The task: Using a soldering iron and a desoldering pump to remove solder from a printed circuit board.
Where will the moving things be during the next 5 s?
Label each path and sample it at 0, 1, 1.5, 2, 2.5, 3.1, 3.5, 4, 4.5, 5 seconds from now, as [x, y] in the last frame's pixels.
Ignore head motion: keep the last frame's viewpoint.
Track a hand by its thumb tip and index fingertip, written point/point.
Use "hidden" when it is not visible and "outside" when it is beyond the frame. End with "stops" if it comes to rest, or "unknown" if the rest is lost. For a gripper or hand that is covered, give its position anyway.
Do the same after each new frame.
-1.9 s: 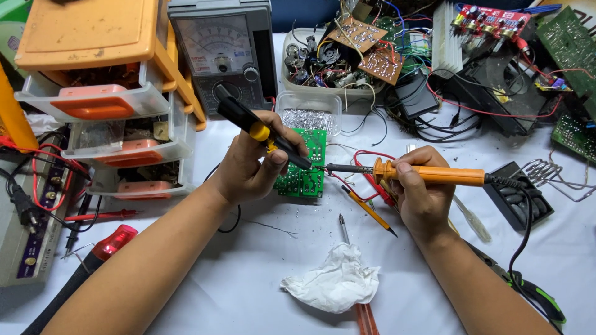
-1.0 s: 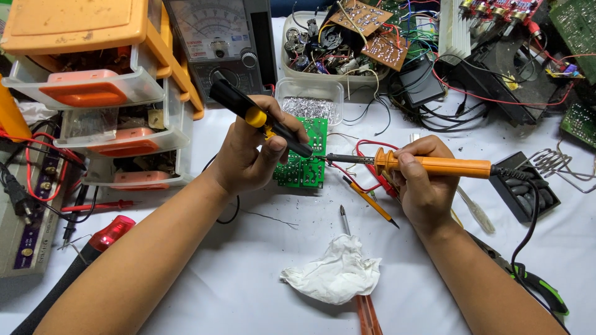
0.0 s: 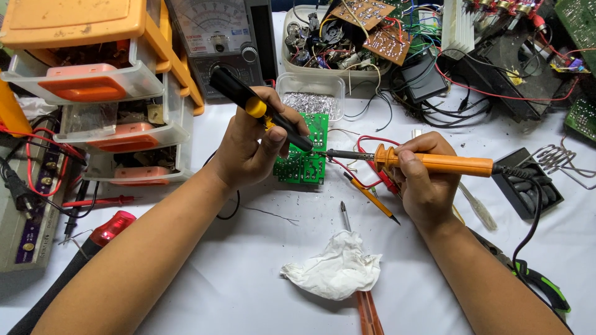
black and yellow desoldering pump: [264, 114] [260, 110] [261, 111] [261, 110] [263, 112] [267, 116] [269, 116] [274, 117] [269, 114] [252, 28]
left hand: [282, 130]/[283, 114] [276, 126]/[278, 109] [277, 126]/[279, 109] [277, 129]/[279, 109] [282, 131]/[284, 113] [287, 133]/[288, 114] [288, 135]/[291, 114] [295, 135]/[295, 119] [278, 125]/[282, 110] [262, 26]/[260, 1]

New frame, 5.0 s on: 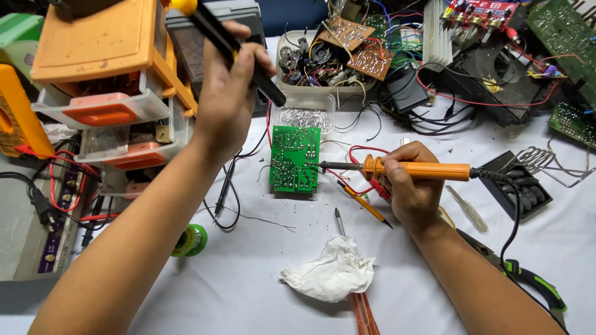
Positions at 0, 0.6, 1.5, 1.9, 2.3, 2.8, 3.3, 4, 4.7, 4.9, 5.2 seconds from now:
orange soldering iron: [406, 169] [406, 170] [406, 170] [417, 166] [415, 153] [358, 145] [362, 143] [329, 109] [419, 192] [416, 200] [412, 206]
black and yellow desoldering pump: [241, 58] [265, 46] [251, 49] [233, 53] [203, 80] [208, 109] [205, 110] [155, 111] [265, 88] [266, 89] [253, 96]
left hand: [249, 56]/[247, 35] [238, 2]/[269, 39] [235, 28]/[255, 41] [213, 31]/[232, 44] [172, 59]/[188, 70] [175, 93]/[185, 105] [169, 93]/[181, 107] [97, 94]/[135, 99] [277, 101]/[282, 72] [274, 100]/[283, 78] [254, 100]/[265, 88]
right hand: [392, 162]/[387, 163] [392, 161]/[387, 164] [392, 161]/[388, 164] [403, 157]/[400, 160] [373, 152]/[391, 143] [319, 149]/[339, 138] [326, 147]/[341, 137] [312, 107]/[310, 102] [406, 182]/[397, 172] [401, 186]/[394, 181] [396, 194]/[393, 194]

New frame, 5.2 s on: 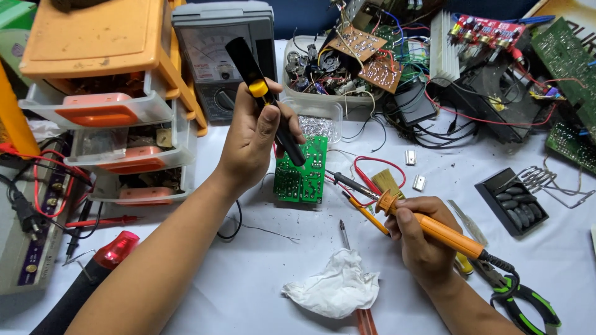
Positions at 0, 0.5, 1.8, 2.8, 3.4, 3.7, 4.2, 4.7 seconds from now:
orange soldering iron: [420, 221] [405, 225] stops
black and yellow desoldering pump: [266, 103] [269, 108] [274, 111] [273, 110] [282, 119] [287, 120] [287, 119] [299, 123]
left hand: [269, 109]/[278, 96] [274, 116]/[277, 105] [281, 117]/[284, 108] [277, 119]/[283, 106] [296, 134]/[302, 105] [299, 138]/[304, 91] [296, 136]/[293, 88] [303, 144]/[313, 110]
right hand: [405, 209]/[400, 208] [390, 214]/[388, 210] stops

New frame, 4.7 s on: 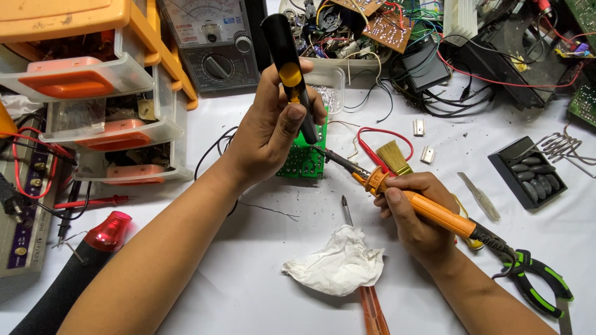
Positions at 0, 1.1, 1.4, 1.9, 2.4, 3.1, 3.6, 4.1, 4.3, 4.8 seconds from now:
orange soldering iron: [411, 200] [419, 203] [433, 196] [432, 195] [428, 195] [424, 199] [410, 203] [418, 201] [422, 200] [426, 197]
black and yellow desoldering pump: [293, 86] [287, 83] [264, 59] [268, 10] outside outside [267, 66] [259, 72] [260, 73] [254, 71]
left hand: [299, 109]/[310, 70] [293, 100]/[303, 74] [264, 71]/[254, 21] outside/[272, 3] outside outside [275, 84]/[281, 56] [260, 66]/[268, 66] [263, 67]/[266, 63] [249, 60]/[260, 61]
right hand: [393, 189]/[391, 183] [403, 191]/[399, 185] [417, 181]/[412, 178] [418, 181]/[412, 178] [414, 186]/[407, 181] [408, 188]/[403, 182] [393, 193]/[389, 187] [403, 190]/[398, 185] [407, 189]/[402, 184] [413, 185]/[403, 182]

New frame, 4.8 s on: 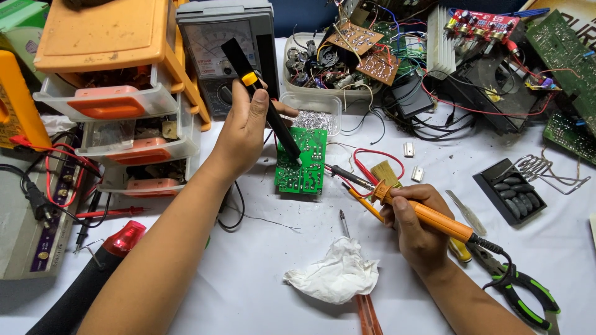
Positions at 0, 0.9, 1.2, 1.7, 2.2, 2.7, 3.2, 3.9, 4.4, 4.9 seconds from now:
orange soldering iron: [413, 209] [410, 209] [411, 209] [408, 209] [397, 217] stops
black and yellow desoldering pump: [263, 99] [256, 99] [250, 94] [257, 94] [265, 98] [263, 96] [261, 95] [266, 98] stops
left hand: [259, 90]/[268, 90] [253, 91]/[260, 90] [250, 94]/[259, 87] [261, 108]/[265, 74] [270, 110]/[276, 80] [271, 110]/[274, 74] [270, 108]/[273, 71] [271, 110]/[282, 91] stops
right hand: [401, 198]/[392, 196] [400, 199]/[391, 197] [399, 199]/[390, 196] [393, 199]/[390, 194] [379, 208]/[378, 203] stops

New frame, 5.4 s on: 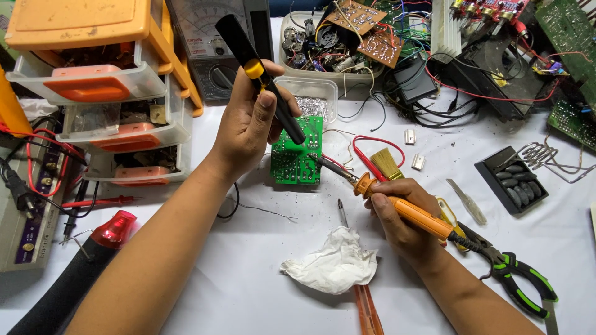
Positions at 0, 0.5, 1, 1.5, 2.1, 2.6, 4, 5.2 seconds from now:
orange soldering iron: [395, 203] [396, 203] [396, 201] [396, 203] [397, 202] [399, 201] [401, 197] [410, 197]
black and yellow desoldering pump: [263, 82] [267, 85] [266, 84] [267, 86] [269, 87] [276, 92] [278, 94] [259, 46]
left hand: [268, 95]/[281, 77] [272, 97]/[286, 78] [268, 92]/[283, 75] [271, 96]/[285, 87] [273, 98]/[285, 87] [282, 105]/[293, 91] [285, 108]/[296, 94] [250, 35]/[255, 2]
right hand: [379, 196]/[377, 190] [381, 194]/[375, 186] [379, 192]/[375, 185] [380, 193]/[376, 186] [382, 194]/[376, 185] [385, 191]/[378, 185] [389, 187]/[380, 184] [395, 188]/[389, 185]

